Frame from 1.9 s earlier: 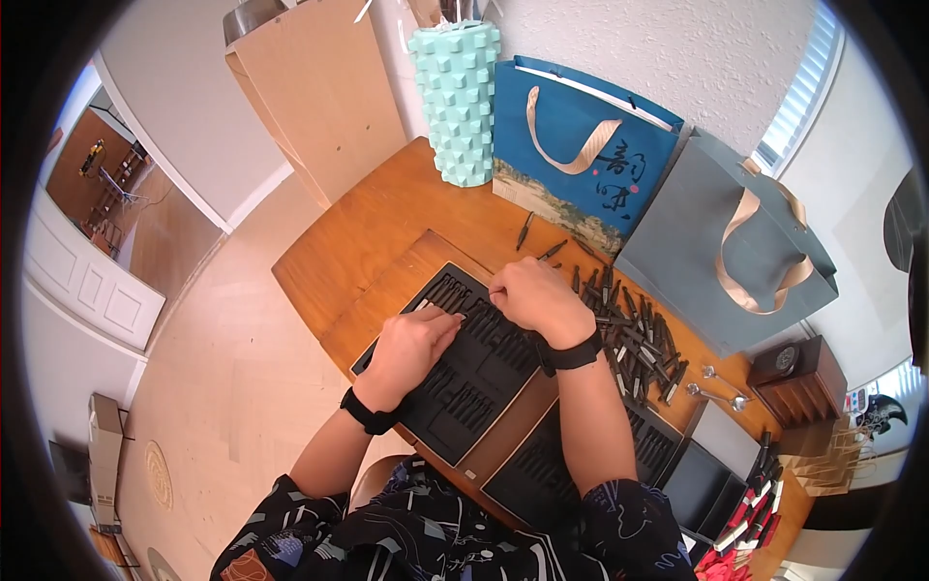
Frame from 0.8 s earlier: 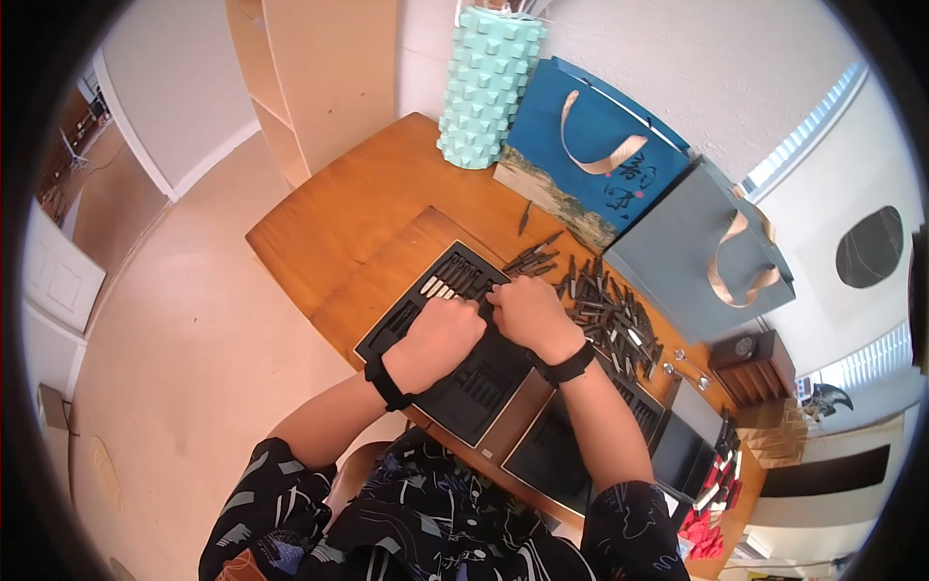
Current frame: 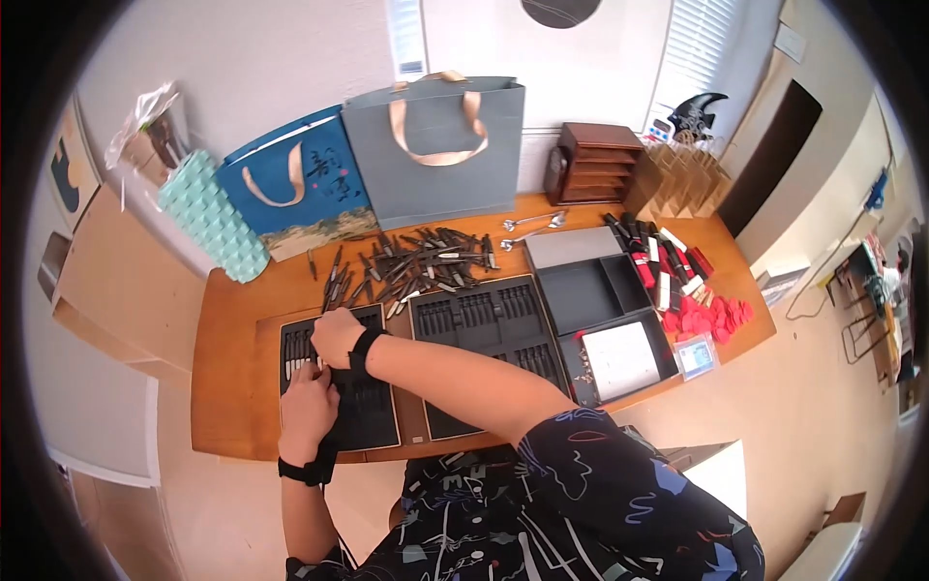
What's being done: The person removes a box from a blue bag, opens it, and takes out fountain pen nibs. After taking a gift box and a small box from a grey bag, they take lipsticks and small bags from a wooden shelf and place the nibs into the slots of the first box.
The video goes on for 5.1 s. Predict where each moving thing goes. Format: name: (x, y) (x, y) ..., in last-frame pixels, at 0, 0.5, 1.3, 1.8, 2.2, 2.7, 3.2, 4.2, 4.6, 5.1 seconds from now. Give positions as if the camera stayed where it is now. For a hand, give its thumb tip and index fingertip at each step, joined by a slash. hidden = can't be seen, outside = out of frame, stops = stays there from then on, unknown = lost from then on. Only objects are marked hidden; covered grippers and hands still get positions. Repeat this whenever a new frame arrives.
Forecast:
black pen nib with pale end: hidden hidden (327, 265) (307, 347) (317, 334) (323, 335) (324, 342) stops
left hand: (330, 390)/(326, 372) (322, 384)/(321, 371) (324, 282)/(317, 282) (293, 361)/(290, 350) (304, 359)/(304, 343) (314, 360)/(316, 347) (324, 364)/(324, 357) (345, 388)/(329, 369) stops
right hand: (334, 357)/(334, 350) (333, 352)/(334, 348) (340, 348)/(332, 338) (322, 334)/(306, 322) (329, 326)/(321, 320) (339, 327)/(323, 325) (342, 340)/(336, 338) (348, 347)/(335, 333) (393, 280)/(392, 280) (473, 248)/(467, 248)

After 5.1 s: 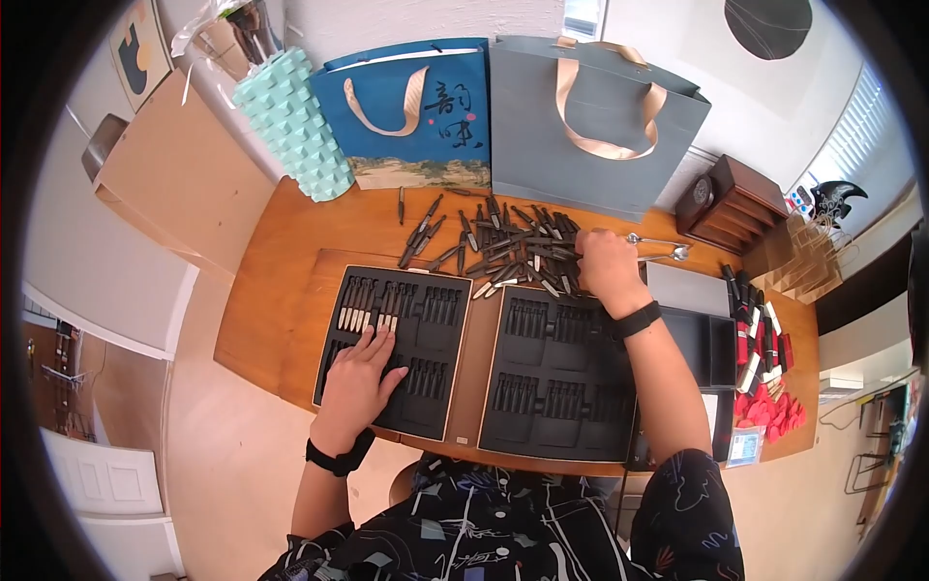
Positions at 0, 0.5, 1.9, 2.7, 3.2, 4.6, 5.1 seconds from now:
black pen nib with pale end: (579, 250) (438, 319) (384, 313) stops
black pen nib with pale end: hidden hidden hidden hidden (493, 238) (403, 301) (388, 309)
left hand: (401, 370)/(390, 335) (401, 357)/(389, 313) (393, 335)/(390, 340) (421, 371)/(395, 327) (422, 377)/(394, 325) (393, 345)/(388, 336) (397, 326)/(399, 326)
right hand: (591, 254)/(584, 250) (474, 310)/(469, 300) (432, 313)/(407, 295) (425, 317)/(412, 294) (514, 245)/(503, 241) (418, 309)/(424, 297) (435, 317)/(414, 291)

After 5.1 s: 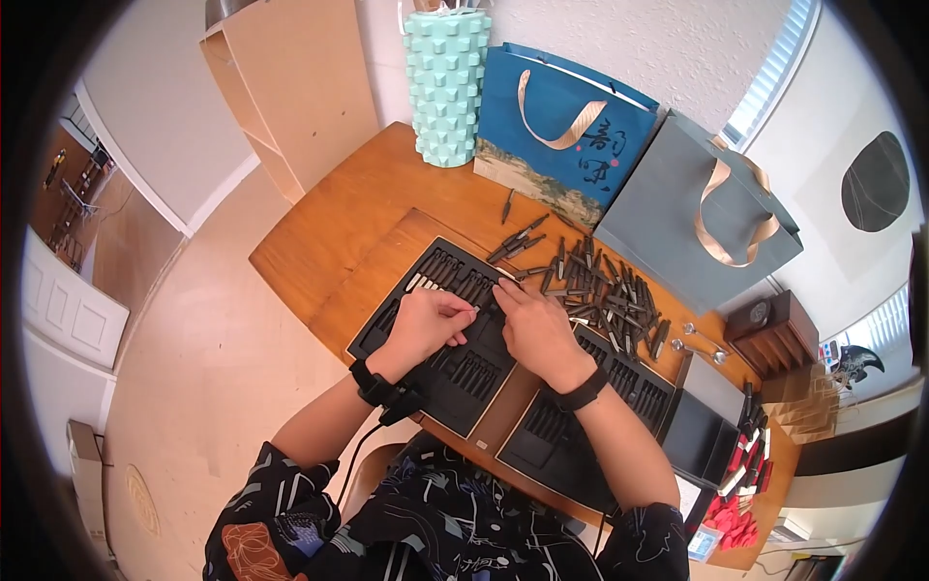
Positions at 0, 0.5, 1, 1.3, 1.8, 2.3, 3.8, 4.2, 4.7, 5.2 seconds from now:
black pen nib with pale end: hidden hidden hidden hidden hidden (594, 253) (496, 315) (492, 317) stops
left hand: (471, 315)/(471, 316) (466, 335)/(467, 320) (480, 357)/(479, 317) (481, 359)/(477, 316) (476, 368)/(476, 316) (477, 368)/(472, 315) (499, 315)/(477, 281) stops
right hand: (510, 323)/(501, 291) (511, 324)/(500, 295) (503, 323)/(500, 295) (503, 324)/(501, 296) (566, 288)/(569, 285) (595, 268)/(594, 263) (485, 340)/(492, 341) (492, 349)/(491, 345) (486, 353)/(496, 351) (629, 292)/(622, 287)

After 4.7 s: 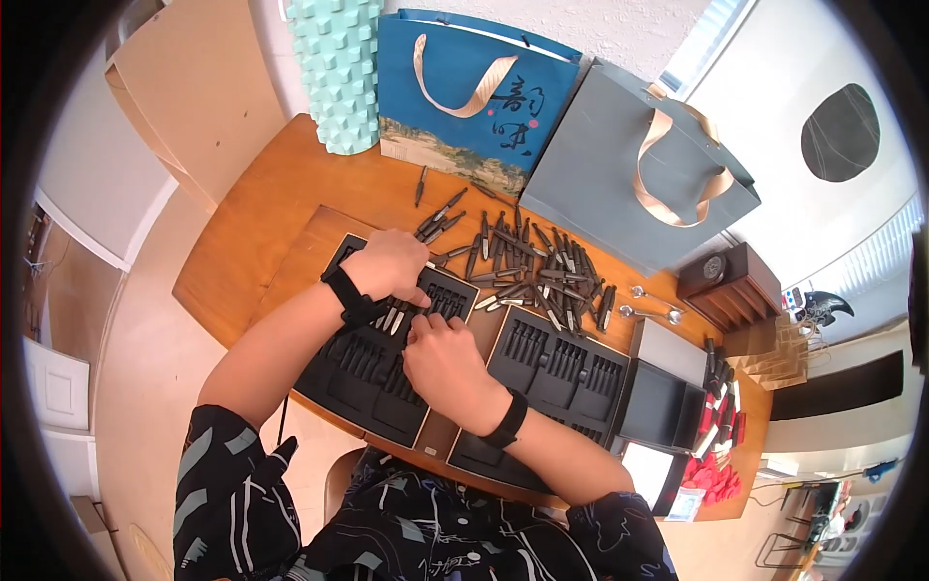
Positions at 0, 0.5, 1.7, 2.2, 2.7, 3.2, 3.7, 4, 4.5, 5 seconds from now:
black pen nib with pale end: hidden (541, 252) (462, 275) (424, 304) (428, 317) stops
left hand: (421, 307)/(399, 274) (422, 308)/(400, 272) (424, 310)/(402, 276) (433, 297)/(405, 271) (443, 309)/(400, 277) stops
right hand: (415, 355)/(426, 351) (565, 264)/(556, 260) (473, 278)/(469, 267) (432, 324)/(427, 312) (425, 349)/(429, 342) (424, 348)/(431, 347) (423, 358)/(425, 347) (427, 362)/(428, 348) (477, 332)/(481, 321) (549, 319)/(557, 304)

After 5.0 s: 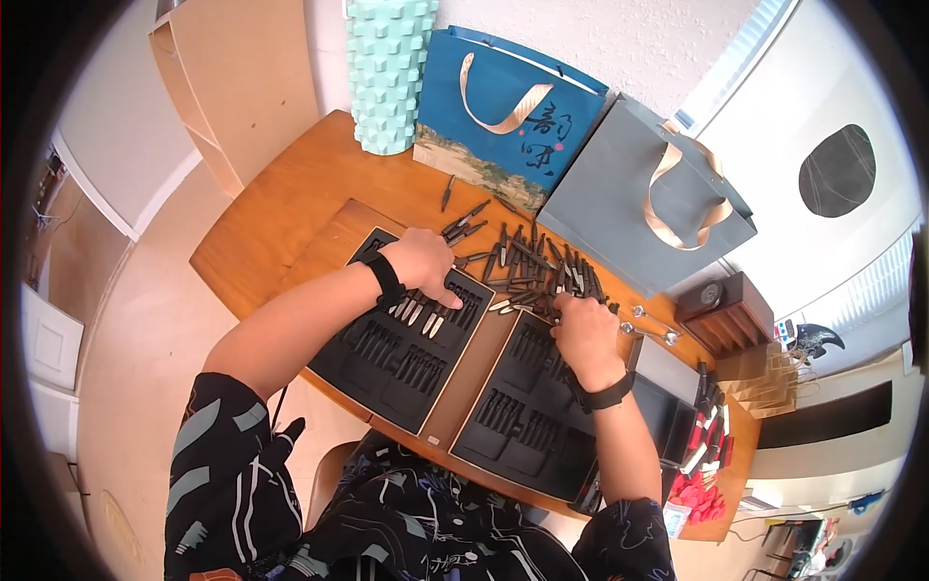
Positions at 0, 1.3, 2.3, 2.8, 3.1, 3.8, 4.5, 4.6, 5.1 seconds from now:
black pen nib with pale end: (562, 301) (450, 301) (444, 319) (445, 329) stops
black pen nib with pale end: hidden hidden hidden hidden (559, 279) (569, 276) (461, 306) (455, 318) (455, 319)
left hand: (455, 311)/(422, 275) (470, 291)/(424, 273) (463, 308)/(425, 276) (460, 314)/(422, 276) (459, 315)/(420, 276) (459, 310)/(420, 277) (454, 294)/(431, 269) (452, 294)/(432, 268) (421, 306)/(456, 295)
right hand: (556, 326)/(565, 313) (465, 324)/(460, 319) (442, 353)/(446, 348) (431, 352)/(447, 347) (561, 290)/(559, 287) (572, 284)/(572, 275) (469, 321)/(474, 317) (461, 329)/(466, 326) (455, 348)/(459, 347)

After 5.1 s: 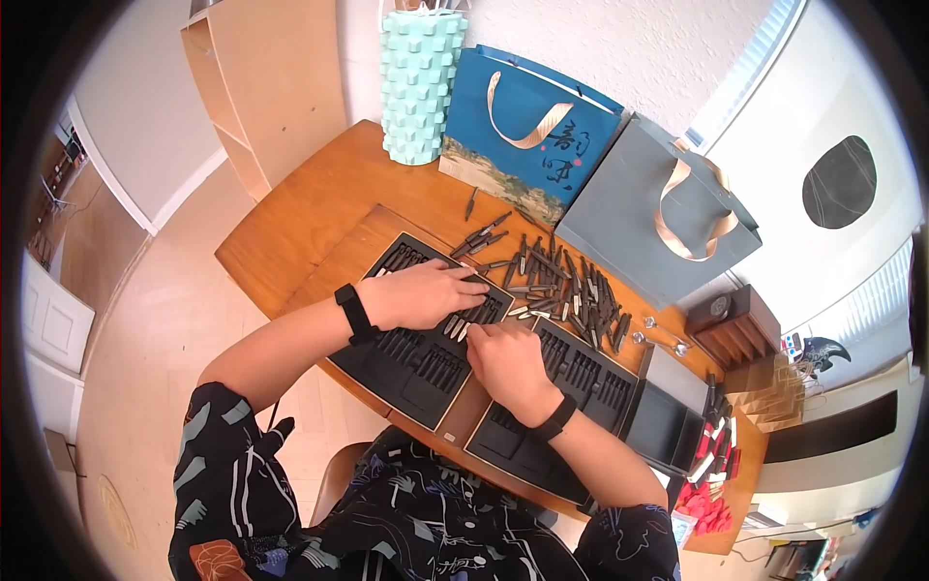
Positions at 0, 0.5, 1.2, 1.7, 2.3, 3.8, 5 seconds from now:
black pen nib with pale end: hidden hidden hidden (581, 299) (592, 283) (480, 329) (476, 337)
left hand: (444, 307)/(478, 298) (443, 326)/(482, 313) (444, 334)/(484, 312) (450, 327)/(483, 313) (447, 329)/(483, 312) (456, 324)/(490, 315) (455, 334)/(494, 313)
right hand: (475, 347)/(479, 346) (474, 351)/(477, 348) (463, 357)/(480, 347) (574, 307)/(588, 301) (591, 299)/(599, 295) (477, 353)/(478, 343) (593, 348)/(605, 346)

